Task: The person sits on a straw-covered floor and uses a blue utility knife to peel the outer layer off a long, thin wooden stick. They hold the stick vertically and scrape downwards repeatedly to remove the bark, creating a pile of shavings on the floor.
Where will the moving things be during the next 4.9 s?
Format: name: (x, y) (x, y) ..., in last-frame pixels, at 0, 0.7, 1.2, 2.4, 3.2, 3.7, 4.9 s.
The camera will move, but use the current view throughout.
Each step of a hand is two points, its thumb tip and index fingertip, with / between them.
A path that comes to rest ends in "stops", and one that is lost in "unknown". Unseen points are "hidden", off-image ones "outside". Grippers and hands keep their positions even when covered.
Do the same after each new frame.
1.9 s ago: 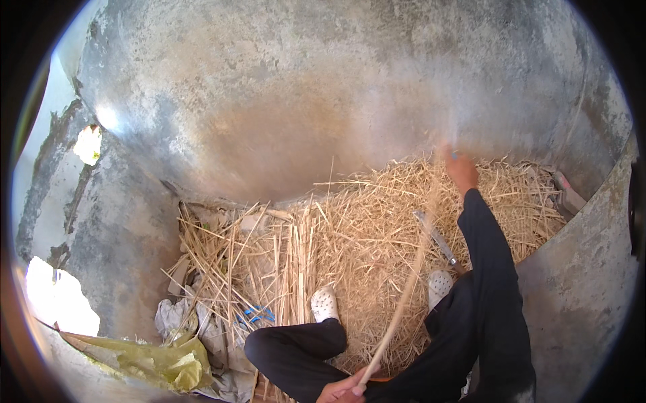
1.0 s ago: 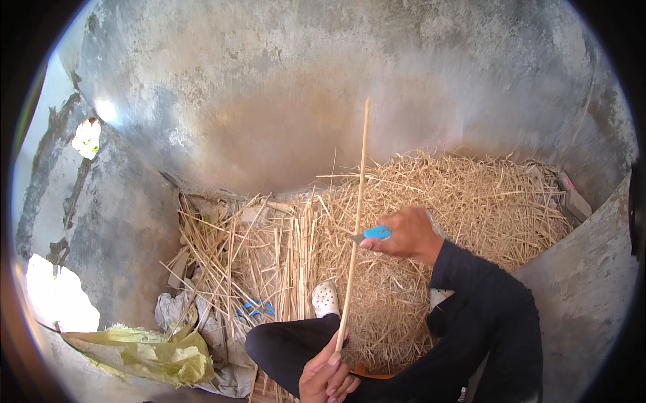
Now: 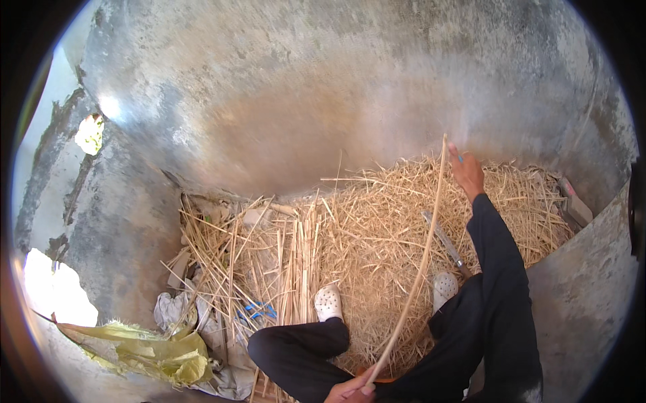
long thin wooden stick: (418, 276) (382, 258) (355, 261) (364, 262) (389, 267) (414, 281) (343, 266)
blue utility knife: (459, 157) (414, 205) (374, 274) (382, 250) (410, 184) (475, 160) (357, 277)
left hand: (368, 383)/(377, 370) (356, 335)/(363, 317) (346, 314)/(353, 296) (358, 332)/(362, 310) (374, 352)/(379, 335) (380, 362)/(383, 366) (341, 332)/(338, 309)
right hand: (445, 147)/(455, 172) (388, 210)/(395, 220) (365, 278)/(394, 265) (372, 259)/(395, 246) (395, 196)/(416, 204) (462, 150)/(471, 164) (348, 293)/(378, 273)

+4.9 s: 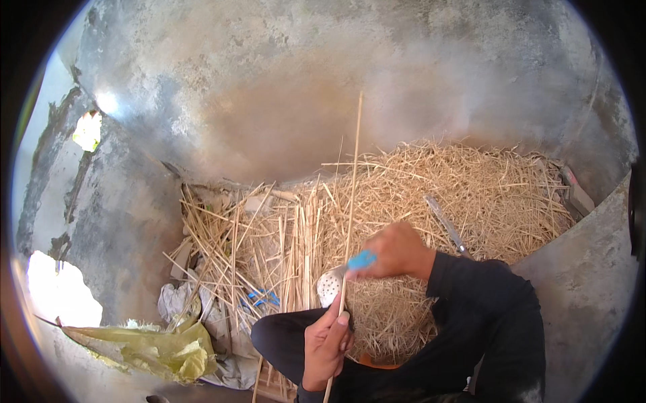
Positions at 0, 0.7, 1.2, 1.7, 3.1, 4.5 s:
long thin wooden stick: (347, 249) (375, 253) (377, 250) (362, 254) (396, 290) (362, 242)
blue utility knife: (361, 261) (401, 185) (405, 211) (374, 269) (481, 150) (384, 218)
left hand: (345, 317)/(343, 294) (364, 340)/(361, 315) (362, 332)/(360, 307) (356, 328)/(353, 305) (374, 348)/(379, 331) (351, 326)/(355, 301)
right hand: (353, 276)/(383, 256) (388, 195)/(418, 199) (393, 223)/(418, 223) (366, 277)/(398, 254) (462, 136)/(476, 158) (366, 241)/(397, 231)

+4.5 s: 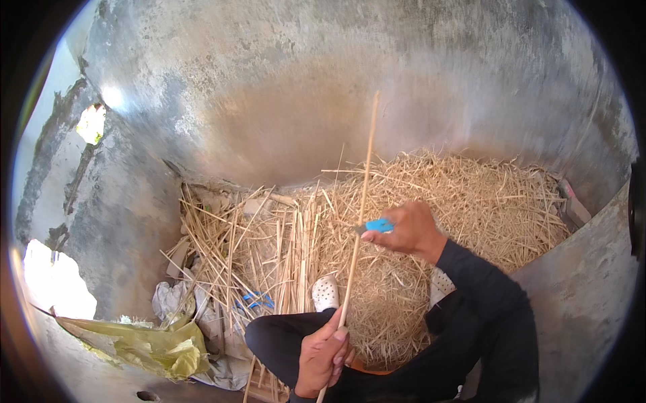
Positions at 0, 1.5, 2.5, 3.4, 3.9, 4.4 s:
long thin wooden stick: (356, 249) (406, 253) (350, 251) (349, 256) (353, 263) (420, 270)
blue utility knife: (378, 226) (464, 162) (360, 281) (365, 268) (371, 246) (455, 147)
left hand: (343, 330)/(348, 306) (364, 356)/(373, 345) (336, 331)/(346, 308) (335, 334)/(346, 312) (342, 340)/(352, 318) (372, 363)/(383, 362)
right hand: (360, 248)/(391, 239) (453, 151)/(469, 171) (352, 281)/(371, 263) (355, 266)/(383, 255) (362, 243)/(388, 238) (442, 138)/(453, 162)

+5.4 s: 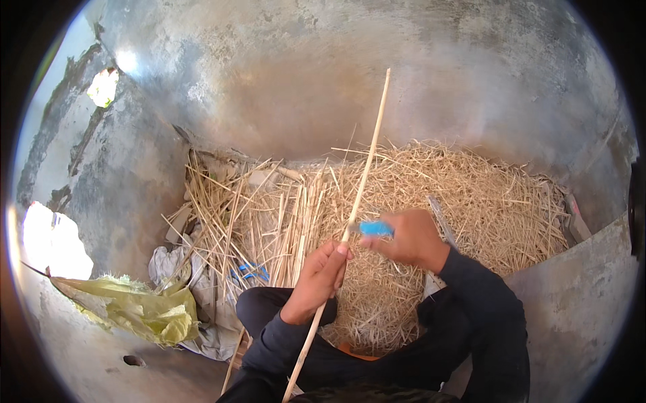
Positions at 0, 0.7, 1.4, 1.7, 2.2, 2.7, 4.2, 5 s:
long thin wooden stick: (346, 235) (352, 240) (359, 238) (366, 244) (392, 258) (340, 256) (359, 249) (358, 247)
blue utility knife: (376, 229) (368, 252) (391, 209) (397, 200) (441, 157) (456, 170) (387, 221) (381, 231)
left hand: (348, 248)/(354, 262) (344, 279)/(349, 288) (341, 287)/(351, 298) (344, 295)/(353, 306) (356, 335)/(361, 345) (323, 319)/(332, 326) (337, 309)/(348, 319) (337, 309)/(345, 320)
right hand: (364, 238)/(390, 232) (352, 271)/(385, 254) (370, 229)/(400, 227) (377, 217)/(404, 214) (432, 155)/(449, 168) (447, 163)/(462, 182) (379, 229)/(402, 229) (372, 232)/(399, 230)

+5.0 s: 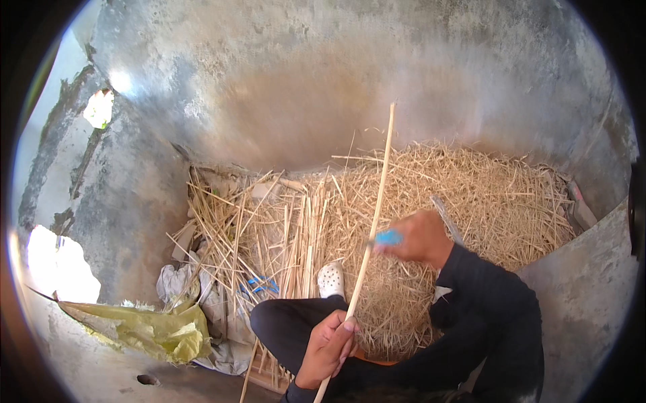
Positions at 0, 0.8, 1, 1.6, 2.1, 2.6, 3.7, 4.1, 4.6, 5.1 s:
long thin wooden stick: (366, 256) (389, 254) (408, 265) (367, 244) (366, 244) (367, 246) (422, 259) (366, 237) (386, 239) (365, 239)
blue utility knife: (388, 238) (423, 171) (450, 147) (396, 222) (385, 238) (398, 199) (469, 144) (456, 151) (426, 167) (384, 237)
left hand: (350, 319)/(358, 329) (362, 340)/(368, 347) (370, 353)/(373, 360) (347, 321)/(356, 326) (348, 321)/(358, 328) (348, 323)/(356, 327) (373, 368)/(371, 374) (351, 317)/(356, 321) (363, 296)/(377, 292) (353, 293)/(365, 279)
right hand: (379, 240)/(405, 235) (413, 167)/(432, 173) (439, 143)/(456, 156) (380, 238)/(405, 228) (377, 245)/(402, 234) (383, 212)/(412, 213) (460, 140)/(473, 149) (425, 155)/(433, 175) (408, 159)/(407, 177) (375, 246)/(403, 238)

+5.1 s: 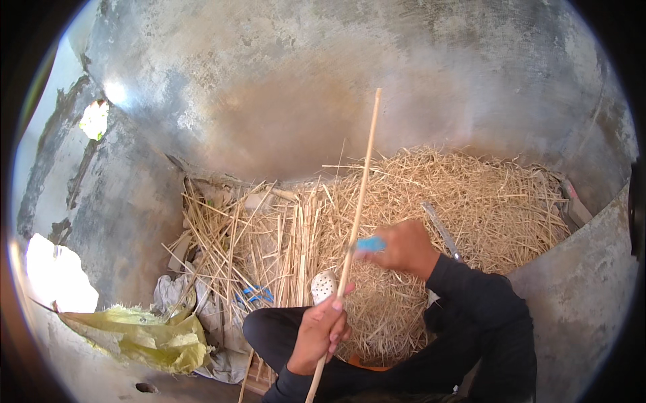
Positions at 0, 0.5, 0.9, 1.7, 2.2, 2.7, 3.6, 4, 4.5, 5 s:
long thin wooden stick: (351, 247) (353, 242) (353, 246) (348, 250) (349, 244) (364, 247) (370, 249) (438, 302) (379, 247) (431, 284)
blue utility knife: (370, 245) (363, 264) (367, 250) (376, 227) (367, 242) (387, 198) (393, 204) (455, 147) (413, 178) (465, 155)
left hand: (339, 300)/(352, 287) (334, 309)/(353, 297) (335, 321)/(356, 309) (338, 321)/(338, 301) (337, 321)/(341, 302) (339, 329)/(352, 317) (346, 356)/(351, 337) (346, 366)/(351, 354) (346, 361)/(351, 347) (347, 384)/(352, 373)
right hand: (361, 254)/(390, 245) (355, 267)/(386, 250) (361, 254)/(392, 241) (353, 262)/(384, 249) (353, 253)/(385, 239) (367, 218)/(395, 222) (378, 211)/(401, 211) (443, 144)/(457, 163) (401, 183)/(422, 190) (451, 144)/(463, 166)

